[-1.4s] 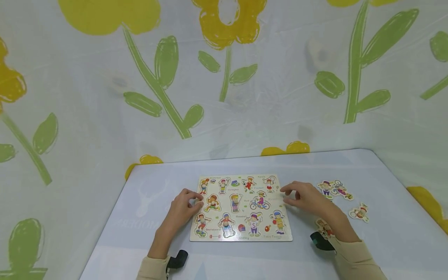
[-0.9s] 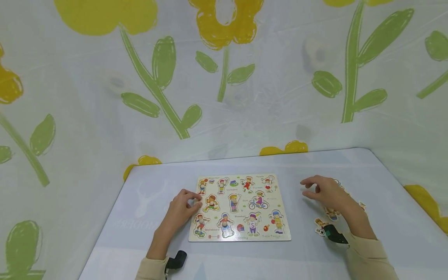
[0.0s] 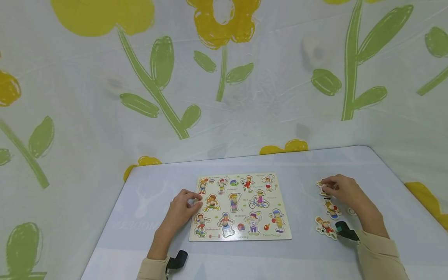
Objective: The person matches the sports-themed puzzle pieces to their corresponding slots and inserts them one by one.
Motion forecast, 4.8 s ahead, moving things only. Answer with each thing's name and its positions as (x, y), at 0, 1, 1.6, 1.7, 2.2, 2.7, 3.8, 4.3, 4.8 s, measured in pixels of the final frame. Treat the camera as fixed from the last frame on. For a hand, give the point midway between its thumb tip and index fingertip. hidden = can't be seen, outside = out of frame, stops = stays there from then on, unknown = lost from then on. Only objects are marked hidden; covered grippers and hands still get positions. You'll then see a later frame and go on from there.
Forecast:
baseball player puzzle piece: (325, 189) (325, 189) (325, 190) (325, 190) (324, 190) (320, 189) (297, 194) (289, 197) (279, 202)
right hand: (322, 188) (323, 188) (323, 188) (323, 188) (322, 188) (318, 187) (295, 194) (287, 196) (275, 203)

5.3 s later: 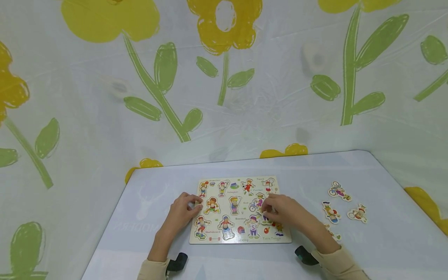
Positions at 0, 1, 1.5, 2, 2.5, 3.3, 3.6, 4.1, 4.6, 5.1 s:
baseball player puzzle piece: (267, 213) (253, 227) stops
right hand: (262, 216) (250, 228) (250, 229) (250, 229) (251, 230) (283, 233) (302, 231) (315, 232) (320, 235) (323, 233)

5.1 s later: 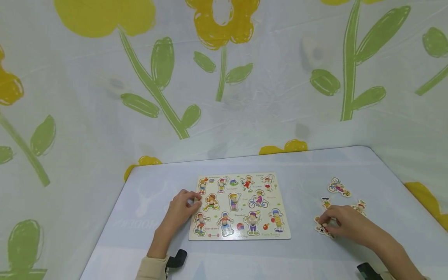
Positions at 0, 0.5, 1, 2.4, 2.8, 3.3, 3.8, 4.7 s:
soccer player puzzle piece: (323, 226) (321, 226) (320, 226) (319, 225) (311, 219) (297, 210) (279, 204) (259, 193)
right hand: (322, 229) (320, 226) (319, 225) (318, 224) (310, 218) (297, 208) (278, 203) (255, 191)

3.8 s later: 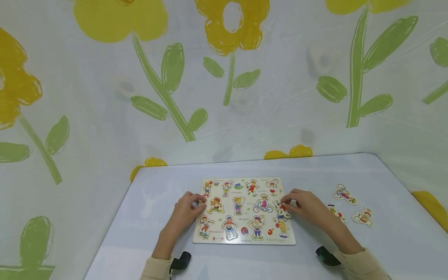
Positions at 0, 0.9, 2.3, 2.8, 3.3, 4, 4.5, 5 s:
soccer player puzzle piece: (284, 208) (264, 197) (253, 187) stops
right hand: (282, 207) (260, 195) (249, 189) (252, 189) (256, 193) (270, 198) (283, 195) (302, 196)

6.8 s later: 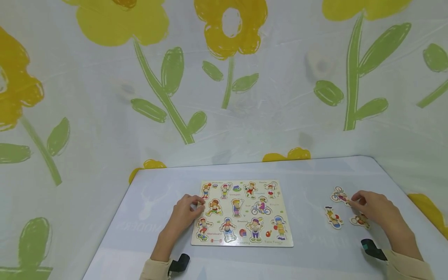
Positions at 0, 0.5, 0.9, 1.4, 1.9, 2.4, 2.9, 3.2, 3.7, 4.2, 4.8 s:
cyclist puzzle piece: (342, 196) (342, 197) (341, 195) (341, 198) (341, 198) (341, 198) (338, 198) (334, 197) (323, 196) (312, 195) (296, 199)
right hand: (352, 205) (350, 204) (339, 197) (339, 200) (340, 201) (340, 201) (337, 201) (332, 199) (321, 199) (309, 196) (294, 200)

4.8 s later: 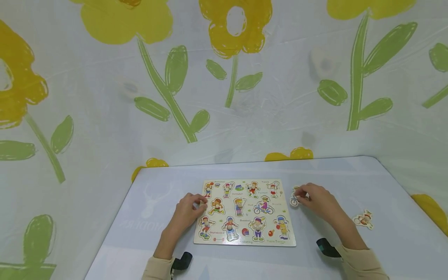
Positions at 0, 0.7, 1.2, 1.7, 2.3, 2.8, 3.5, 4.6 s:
cyclist puzzle piece: (299, 198) (277, 201) (264, 205) stops
right hand: (296, 200) (275, 203) (263, 208) (259, 209) (261, 210) (266, 211) (299, 212) (334, 221)

